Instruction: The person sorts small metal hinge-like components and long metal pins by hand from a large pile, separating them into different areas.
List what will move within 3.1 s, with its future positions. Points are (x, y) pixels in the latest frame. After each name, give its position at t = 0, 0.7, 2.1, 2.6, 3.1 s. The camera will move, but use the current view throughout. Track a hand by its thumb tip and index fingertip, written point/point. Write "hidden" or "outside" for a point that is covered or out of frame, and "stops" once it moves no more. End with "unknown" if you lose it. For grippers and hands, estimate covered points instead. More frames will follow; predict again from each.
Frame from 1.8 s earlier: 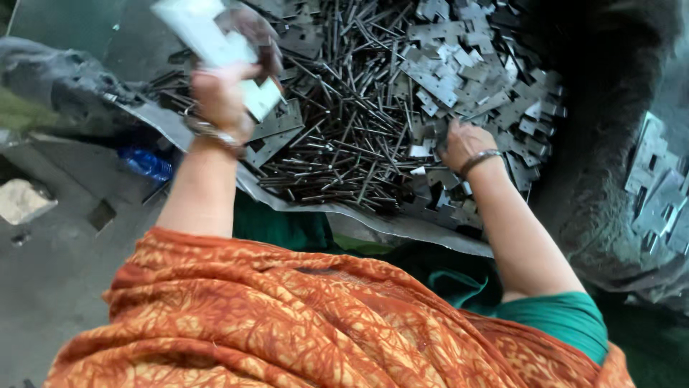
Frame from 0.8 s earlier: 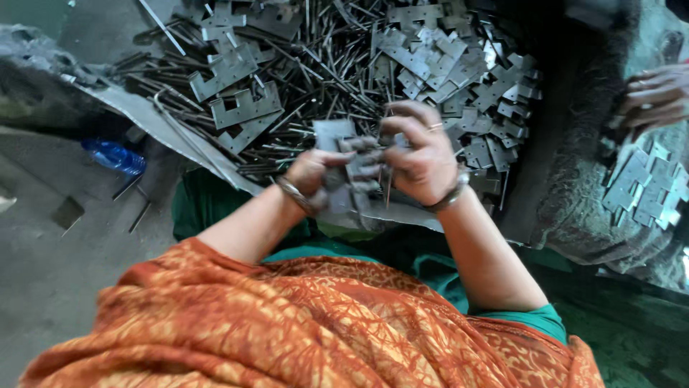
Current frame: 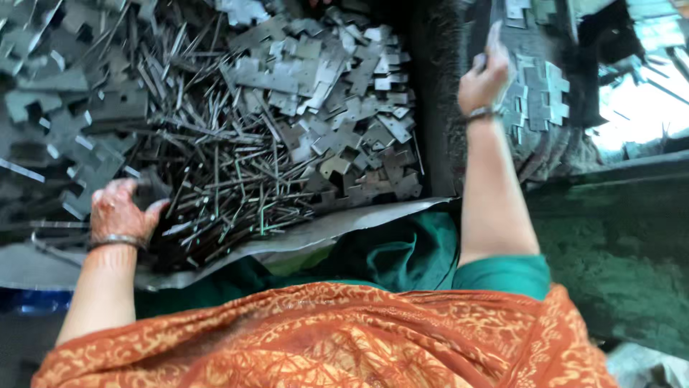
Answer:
notched steel hinge leaf: (494, 48) (475, 76) hidden hidden hidden
notched steel hinge leaf: (496, 48) (475, 76) hidden hidden hidden
notched steel hinge leaf: (149, 189) (93, 165) (191, 199) (368, 61) (479, 62)
notched steel hinge leaf: hidden hidden (230, 177) (370, 63) (483, 62)
long metal pin: hidden (126, 167) (215, 189) hidden hidden
left hand: (169, 201)/(144, 177) (99, 155)/(101, 163) (182, 174)/(196, 166) (145, 212)/(117, 176) (93, 213)/(90, 202)
right hand: (478, 64)/(492, 27) (313, 159)/(324, 139) (256, 197)/(246, 182) (389, 99)/(383, 78) (490, 70)/(491, 57)

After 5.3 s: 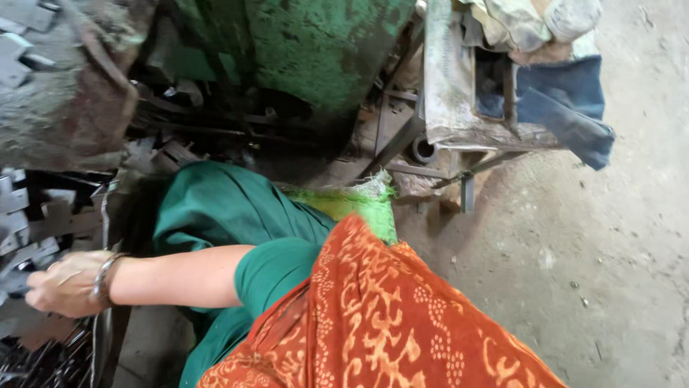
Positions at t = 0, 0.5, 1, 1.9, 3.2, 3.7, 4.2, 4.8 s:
right hand: (57, 301)/(45, 298) (79, 303)/(77, 308) (77, 332)/(71, 318) (69, 306)/(75, 298) (60, 304)/(68, 295) (61, 302)/(67, 292) (55, 300)/(65, 292) (83, 308)/(79, 291)

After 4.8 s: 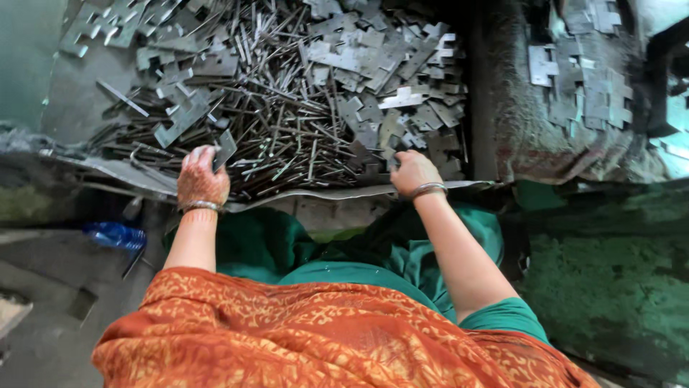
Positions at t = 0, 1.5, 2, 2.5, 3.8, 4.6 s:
notched steel hinge leaf: (224, 150) (231, 144) (226, 136) (230, 133) (228, 146) (235, 164)
left hand: (222, 161)/(217, 150) (225, 161)/(220, 140) (225, 157)/(213, 134) (222, 152)/(218, 132) (224, 169)/(218, 147) (225, 177)/(225, 155)

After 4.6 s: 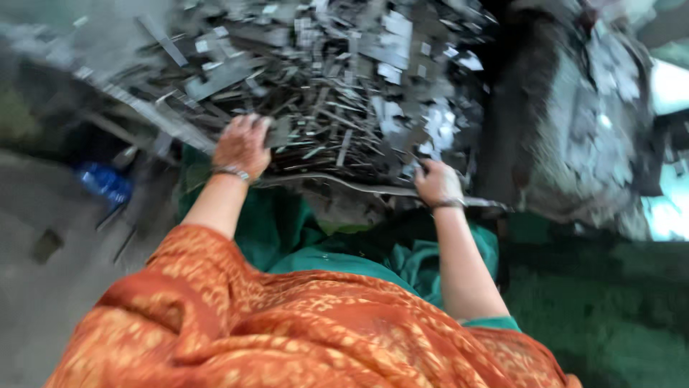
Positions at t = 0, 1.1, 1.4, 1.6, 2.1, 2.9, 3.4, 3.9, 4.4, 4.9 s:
notched steel hinge leaf: (276, 134) (240, 104) (310, 140) (365, 170) (386, 143) (374, 147) (369, 149) (385, 153) (560, 133) (576, 138)
rust-stained hinge leaf: hidden (466, 158) (481, 155) (420, 159) (388, 142) (376, 147) (371, 148) (387, 153) (562, 135) (576, 138)
notched steel hinge leaf: hidden hidden hidden hidden hidden hidden (171, 29) (192, 18) (283, 107) (306, 137)
long metal pin: hidden hidden hidden hidden hidden hidden hidden (213, 66) (263, 118) (312, 169)
left hand: (262, 144)/(269, 123) (223, 81)/(229, 87) (292, 134)/(295, 125) (339, 155)/(359, 149) (268, 97)/(251, 69) (214, 43)/(144, 35) (218, 50)/(160, 40) (219, 39)/(196, 21) (298, 136)/(286, 100) (310, 166)/(304, 137)
right hand: (417, 169)/(421, 163) (442, 159)/(446, 152) (442, 179)/(439, 161) (395, 189)/(398, 162) (408, 168)/(413, 139) (401, 193)/(408, 168) (396, 192)/(404, 169) (399, 191)/(406, 168) (498, 173)/(509, 155) (490, 149)/(500, 139)

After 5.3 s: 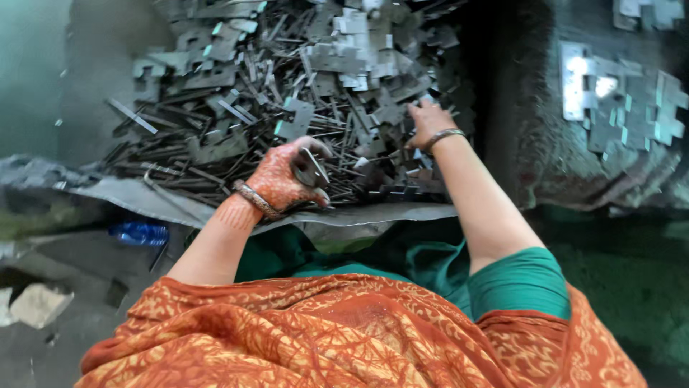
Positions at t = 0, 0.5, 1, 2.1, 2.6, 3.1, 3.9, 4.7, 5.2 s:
notched steel hinge leaf: (311, 167) (315, 184) (238, 110) (331, 170) (520, 88) (588, 87) stops
notched steel hinge leaf: hidden (402, 156) (420, 148) (343, 180) (522, 91) (588, 87) stops
notched steel hinge leaf: (217, 147) (217, 147) (217, 147) (217, 147) (228, 142) (241, 138) (200, 118) (325, 166) (366, 139)
notched steel hinge leaf: hidden hidden hidden hidden hidden hidden (443, 123) (343, 168) (367, 141)
left hand: (325, 203)/(325, 161) (309, 188)/(317, 177) (245, 133)/(237, 101) (330, 140)/(354, 147) (240, 159)/(230, 121) (256, 149)/(246, 133) (233, 121)/(228, 111) (308, 144)/(326, 141) (353, 174)/(342, 137)
right hand: (412, 149)/(411, 107) (422, 163)/(422, 151) (435, 160)/(441, 155) (359, 190)/(353, 157) (527, 112)/(537, 94) (474, 127)/(475, 115) (462, 130)/(467, 112) (358, 185)/(359, 147) (384, 178)/(385, 141)

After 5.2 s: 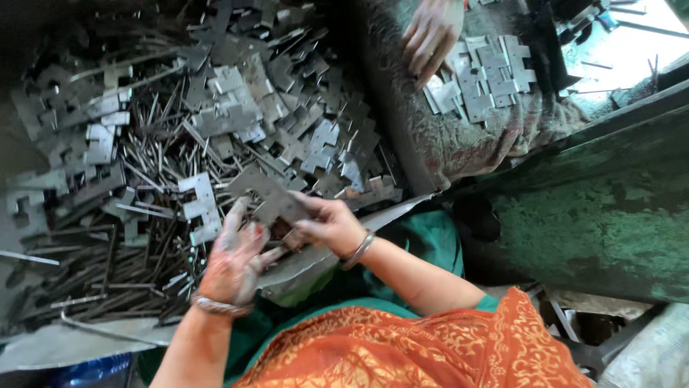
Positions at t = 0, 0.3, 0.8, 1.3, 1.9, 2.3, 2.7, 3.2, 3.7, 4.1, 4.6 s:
notched steel hinge leaf: (267, 197) (337, 145) (421, 87) (438, 96) hidden hidden hidden hidden hidden hidden hidden
notched steel hinge leaf: (269, 198) (339, 147) (421, 87) (438, 96) hidden hidden hidden hidden hidden hidden hidden
shiny notched hinge leaf: (200, 208) (196, 206) (186, 209) (82, 247) (147, 246) (247, 260) (268, 227) (319, 203) (326, 206) (329, 196) (327, 202)
notched steel hinge leaf: hidden hidden hidden hidden (365, 166) (261, 226) (270, 227) (322, 201) (330, 204) (333, 195) (329, 202)
notched steel hinge leaf: hidden hidden hidden hidden hidden hidden hidden (93, 202) (118, 188) (116, 203) (113, 220)
left hand: (263, 235)/(246, 202) (228, 256)/(215, 223) (213, 234)/(206, 221) (33, 225)/(45, 210) (161, 242)/(163, 240) (208, 236)/(233, 223) (221, 229)/(233, 228) (119, 195)/(110, 223) (124, 180)/(119, 196) (128, 180)/(94, 199) (107, 205)/(106, 234)
right hand: (299, 225)/(288, 191) (362, 173)/(354, 139) (408, 114)/(404, 80) (358, 190)/(348, 165) (372, 144)/(366, 138) (270, 230)/(248, 193) (287, 234)/(272, 203) (342, 218)/(330, 193) (347, 221)/(337, 195) (345, 217)/(336, 195) (344, 224)/(335, 192)

